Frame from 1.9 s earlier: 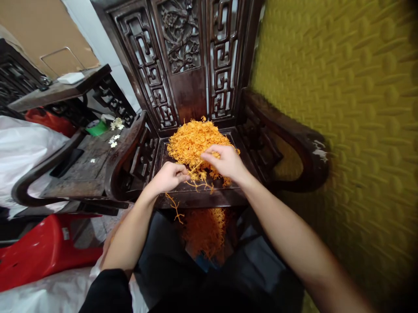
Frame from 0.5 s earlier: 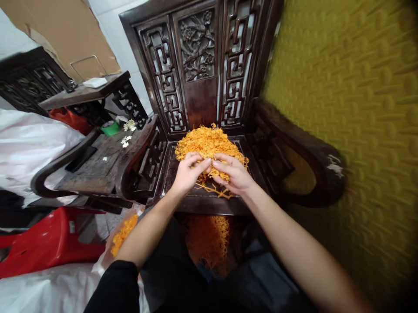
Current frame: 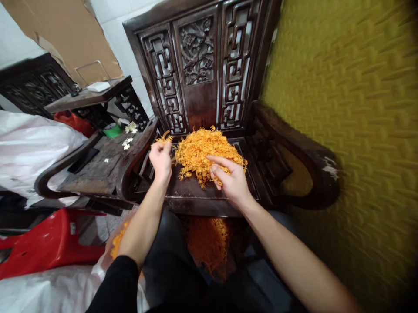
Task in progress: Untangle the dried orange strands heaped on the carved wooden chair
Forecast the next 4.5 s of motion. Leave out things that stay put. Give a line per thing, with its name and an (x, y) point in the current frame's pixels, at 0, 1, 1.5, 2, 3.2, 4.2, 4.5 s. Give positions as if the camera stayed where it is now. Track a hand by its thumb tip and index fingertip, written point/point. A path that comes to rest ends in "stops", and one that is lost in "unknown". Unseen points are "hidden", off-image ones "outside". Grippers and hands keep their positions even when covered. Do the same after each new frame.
thin branched orange stem: (164, 140) (200, 179) (189, 188) (191, 174) (195, 184) (196, 185) (188, 182)
handful of orange bits: hidden hidden (261, 140) (241, 159) hidden hidden (247, 156)
left hand: (175, 143)/(174, 151) (201, 166)/(194, 171) (197, 172)/(189, 175) (186, 169)/(183, 170) (198, 179)/(193, 180) (207, 181)/(197, 181) (193, 180)/(189, 179)
right hand: (210, 164)/(205, 154) (214, 166)/(209, 158) (247, 138)/(245, 140) (235, 148)/(234, 143) (205, 183)/(205, 186) (230, 145)/(237, 151) (247, 142)/(249, 142)

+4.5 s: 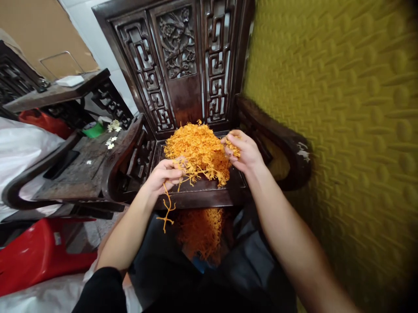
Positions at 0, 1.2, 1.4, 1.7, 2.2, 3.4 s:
thin branched orange stem: (178, 178) (180, 200) (196, 248) hidden hidden hidden
handful of orange bits: (233, 149) (243, 146) (233, 153) (225, 156) (204, 170) (211, 162)
left hand: (182, 176)/(179, 175) (198, 205)/(195, 203) (216, 248)/(209, 241) (222, 219)/(216, 218) (202, 165)/(202, 162) (212, 175)/(201, 158)
right hand: (232, 135)/(234, 135) (233, 138)/(235, 139) (230, 137)/(228, 145) (233, 134)/(219, 148) (201, 152)/(200, 162) (221, 141)/(207, 153)

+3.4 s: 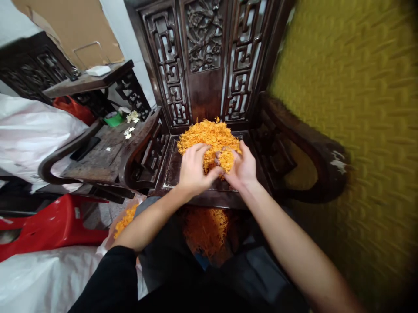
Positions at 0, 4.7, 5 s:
right hand: (240, 139)/(223, 150) (219, 150)/(216, 149) (226, 139)/(224, 134)

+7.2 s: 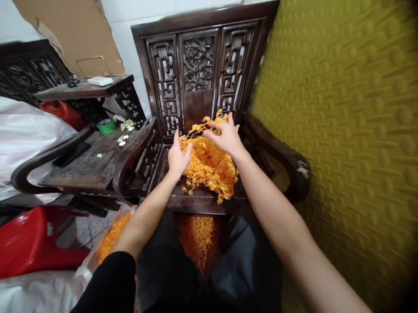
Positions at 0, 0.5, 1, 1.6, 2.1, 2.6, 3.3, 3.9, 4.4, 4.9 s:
heap of orange strands: (208, 165) (214, 158) (216, 154) stops
long tufted orange sprig: (206, 125) (220, 43) (196, 112) (179, 163) (186, 177) (181, 186) (178, 184) (179, 186) (180, 190) (171, 182)
left hand: (193, 145)/(180, 132) (212, 172)/(213, 157) (196, 150)/(198, 153) (169, 141)/(170, 145) (193, 151)/(195, 158) (197, 161)/(195, 168) (194, 158)/(192, 166) (197, 160)/(193, 169) (197, 164)/(194, 173) (185, 155)/(183, 163)
right hand: (204, 133)/(207, 124) (227, 67)/(231, 39) unknown

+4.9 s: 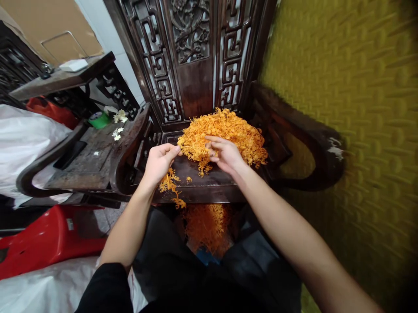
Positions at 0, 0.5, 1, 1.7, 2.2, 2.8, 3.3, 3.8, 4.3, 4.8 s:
long tufted orange sprig: (170, 178) (171, 180) (170, 178) (162, 173) (159, 171) (172, 172) (175, 175) (180, 187) (181, 182) (183, 169)
left hand: (182, 147)/(181, 155) (184, 146)/(183, 155) (183, 148)/(181, 157) (151, 141)/(156, 149) (160, 143)/(163, 151) (181, 161)/(181, 166) (192, 162)/(188, 170) (201, 165)/(195, 173) (185, 149)/(185, 155) (178, 148)/(178, 146)
right hand: (210, 141)/(208, 139) (198, 138)/(193, 148) (205, 132)/(204, 147) (235, 118)/(231, 135) (200, 146)/(197, 146) (189, 151)/(185, 154) (193, 156)/(190, 153) (222, 129)/(224, 137) (223, 137)/(213, 132) (192, 157)/(194, 160)

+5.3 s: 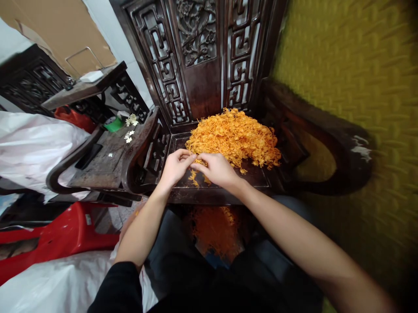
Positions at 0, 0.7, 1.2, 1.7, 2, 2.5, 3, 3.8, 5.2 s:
long tufted orange sprig: (195, 170) (173, 148) (185, 156) (170, 148) (182, 160) (164, 139) (178, 145) (175, 148) (174, 154)
left hand: (197, 156)/(193, 156) (167, 137)/(167, 142) (181, 138)/(181, 143) (166, 137)/(169, 146) (172, 138)/(177, 145) (150, 136)/(157, 140) (167, 136)/(172, 140) (165, 136)/(167, 144) (167, 154)/(170, 168)
right hand: (192, 164)/(196, 165) (210, 150)/(208, 159) (205, 148)/(200, 154) (228, 133)/(224, 136) (195, 167)/(190, 155) (190, 173)/(189, 175) (189, 170)/(189, 175) (195, 165)/(191, 165) (215, 150)/(210, 144)

